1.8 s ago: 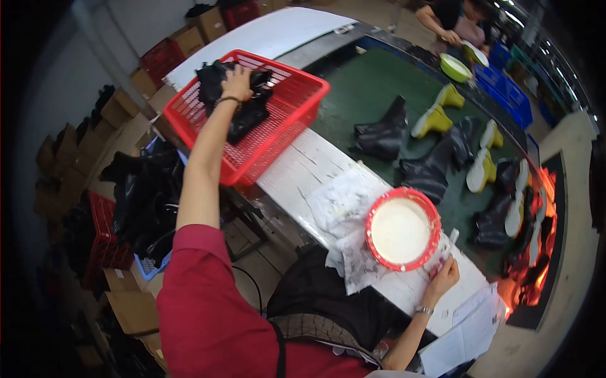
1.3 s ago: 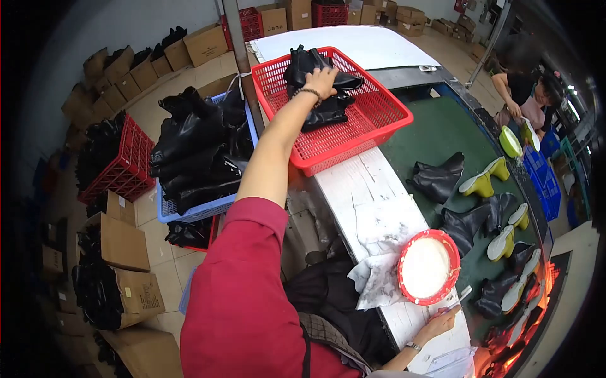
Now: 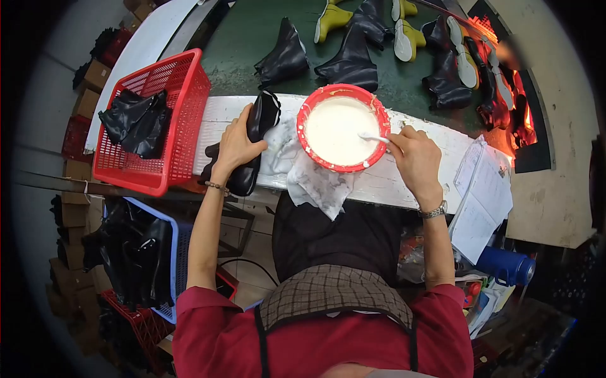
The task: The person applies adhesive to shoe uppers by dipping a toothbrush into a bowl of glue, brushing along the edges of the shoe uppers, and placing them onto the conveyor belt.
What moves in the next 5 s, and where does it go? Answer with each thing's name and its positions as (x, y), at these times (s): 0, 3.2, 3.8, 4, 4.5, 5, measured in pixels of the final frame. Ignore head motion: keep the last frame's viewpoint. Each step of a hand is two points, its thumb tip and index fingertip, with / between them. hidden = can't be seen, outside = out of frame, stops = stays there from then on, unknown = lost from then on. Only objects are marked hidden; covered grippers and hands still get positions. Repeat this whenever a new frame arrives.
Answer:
white and purple toothbrush: (379, 139) (394, 145) (394, 145) (393, 145) (389, 149) (403, 151)
black leather boot upper: (248, 146) hidden hidden hidden (246, 108) (238, 104)
left hand: (265, 141)/(248, 106) (304, 90)/(291, 57) (364, 100)/(365, 65) (367, 106)/(369, 72) (258, 125)/(239, 99) (231, 137)/(218, 111)
right hand: (389, 144)/(392, 138) (410, 146)/(406, 159) (408, 147)/(403, 159) (407, 146)/(403, 159) (405, 152)/(399, 151) (416, 144)/(406, 147)

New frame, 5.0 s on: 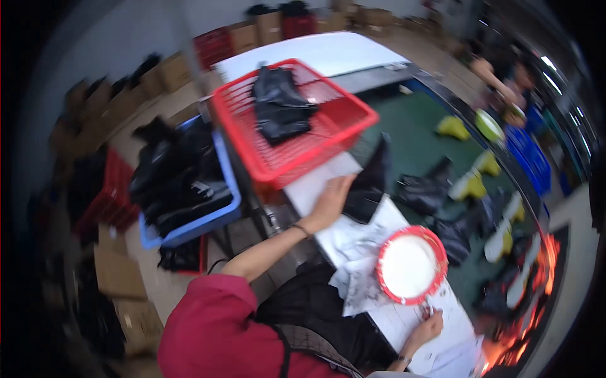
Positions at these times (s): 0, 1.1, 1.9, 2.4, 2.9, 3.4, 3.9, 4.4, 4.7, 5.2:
white and purple toothbrush: (427, 310) hidden (430, 312) (426, 286) (448, 274) (428, 285) (438, 283) (438, 264) (439, 271) (427, 261)
black leather boot upper: (367, 184) hidden (365, 184) (387, 217) (405, 262) (422, 237) (410, 216) (366, 236) (367, 245) (379, 288)

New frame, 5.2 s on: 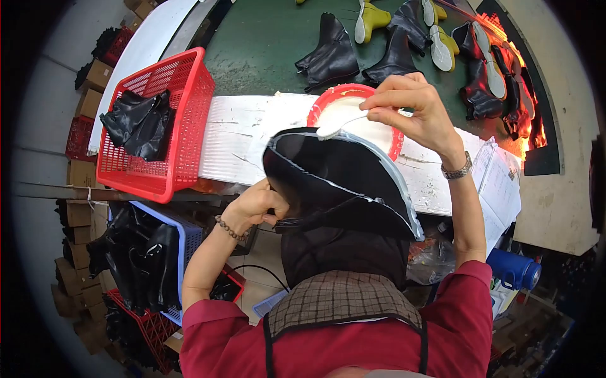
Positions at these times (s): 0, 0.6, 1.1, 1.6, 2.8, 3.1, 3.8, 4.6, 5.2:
white and purple toothbrush: (350, 122) (421, 110) (420, 111) (420, 110) (418, 109) (405, 129) (397, 140) (369, 133) (388, 135)
black leather boot upper: (336, 184) (250, 68) outside (343, 11) stops
black leather boot upper: (135, 118) (135, 118) (135, 118) (135, 118) (238, 126) (258, 134) (249, 134) (287, 162) (266, 131)
left hand: (278, 214)/(285, 205) (250, 114)/(246, 115) (315, 10)/(313, 11) (230, 16)/(231, 3) (223, 75)/(215, 69) (283, 130)/(261, 88) (256, 128)/(241, 92) (292, 146)/(292, 141) (273, 133)/(241, 94)
right hand: (372, 116)/(369, 107) (421, 123)/(415, 126) (419, 128)/(416, 127) (418, 127)/(414, 125) (419, 127)/(416, 124) (414, 136)/(417, 130) (412, 147)/(416, 140) (381, 140)/(381, 130) (399, 138)/(399, 132)

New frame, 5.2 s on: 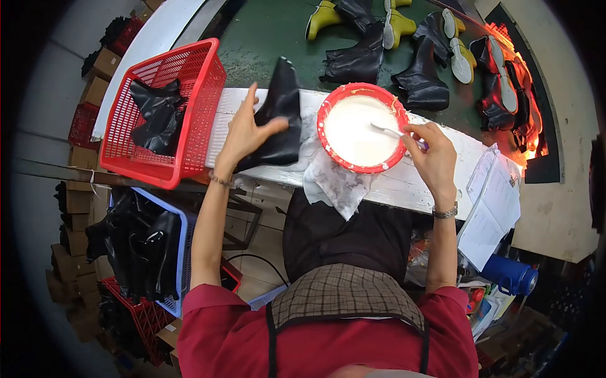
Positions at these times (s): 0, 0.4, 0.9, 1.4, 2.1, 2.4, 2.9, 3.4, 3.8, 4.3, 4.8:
white and purple toothbrush: (396, 133) (397, 135) (375, 135) (392, 117) (391, 129) (395, 120) (393, 126) (383, 116) (358, 116) (419, 126) (430, 116)
black leather boot upper: (276, 123) (273, 112) (314, 112) (328, 106) (295, 83) (283, 127) (300, 145) (329, 164) (354, 188) (303, 123) (288, 32)
left hand: (284, 125)/(254, 86) (253, 156)/(255, 109) (287, 157)/(287, 111) (313, 145)/(298, 101) (279, 124)/(275, 98) (239, 166)/(253, 145) (247, 174)/(264, 146) (265, 190)/(291, 160) (284, 203)/(315, 177) (256, 171)/(277, 144) (271, 58)/(269, 49)
right hand: (406, 137)/(407, 131) (409, 142)/(410, 138) (393, 142)/(395, 136) (408, 126)/(411, 115) (404, 140)/(405, 135) (408, 129)/(410, 122) (409, 132)/(408, 122) (408, 119)/(405, 111) (386, 117)/(383, 106) (428, 133)/(428, 122) (426, 133)/(425, 129)

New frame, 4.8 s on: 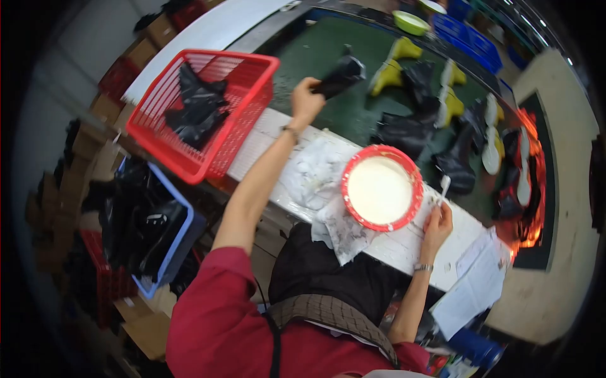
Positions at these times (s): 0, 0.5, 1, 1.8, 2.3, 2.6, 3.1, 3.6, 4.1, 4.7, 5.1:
white and purple toothbrush: (443, 192) (440, 193) (441, 191) (428, 195) (407, 209) (418, 208) (415, 219) (418, 224) (413, 221) (415, 209) (402, 191)
black leather boot upper: (341, 76) (349, 93) stops
black leather boot upper: (199, 99) (199, 99) (201, 93) (309, 143) (301, 155) (297, 159) (298, 157) (299, 155) (299, 156) (309, 179) (330, 209)
left hand: (320, 97)/(321, 87) (241, 78)/(247, 64) (206, 94)/(194, 99) (286, 174)/(304, 157) (306, 169)/(305, 118) (303, 168)/(304, 118) (303, 150)/(301, 127) (301, 150)/(300, 129) (301, 149)/(301, 125) (309, 163)/(308, 155) (337, 190)/(338, 182)
right hand: (435, 206)/(435, 202) (434, 206)/(436, 202) (434, 207)/(435, 202) (434, 206)/(435, 201) (416, 217)/(419, 211) (422, 218)/(428, 207) (424, 219)/(417, 214) (425, 218)/(421, 213) (423, 218)/(421, 212) (425, 219)/(427, 215) (415, 204)/(417, 190)

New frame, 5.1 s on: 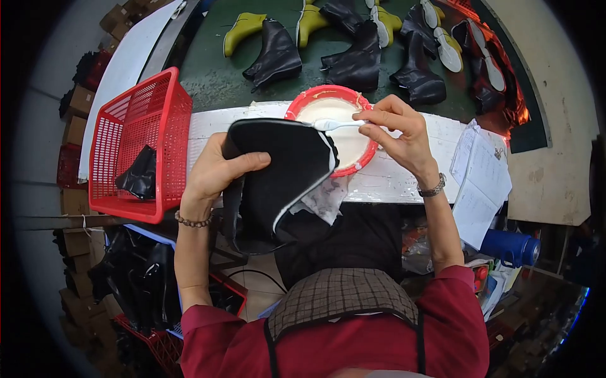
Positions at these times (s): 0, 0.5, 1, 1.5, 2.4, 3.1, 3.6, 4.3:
white and purple toothbrush: (343, 125) (335, 120) (358, 131) (368, 134) (348, 108) (358, 128) (337, 116) (336, 116)
black leather boot upper: (276, 180) (263, 168) (239, 132) (243, 129) (266, 113) (257, 105) (252, 150) (299, 170)
left hand: (269, 159)/(269, 149) (252, 145)/(251, 138) (236, 113)/(216, 97) (233, 174)/(218, 128) (255, 158)/(211, 130) (227, 141)/(215, 117) (221, 178)/(215, 173) (254, 189)/(260, 175)
right hand: (365, 132)/(359, 116) (356, 127)/(352, 114) (372, 131)/(373, 126) (381, 142)/(384, 135) (361, 119)/(362, 107) (373, 135)/(372, 129) (363, 124)/(360, 112) (360, 118)/(358, 107)

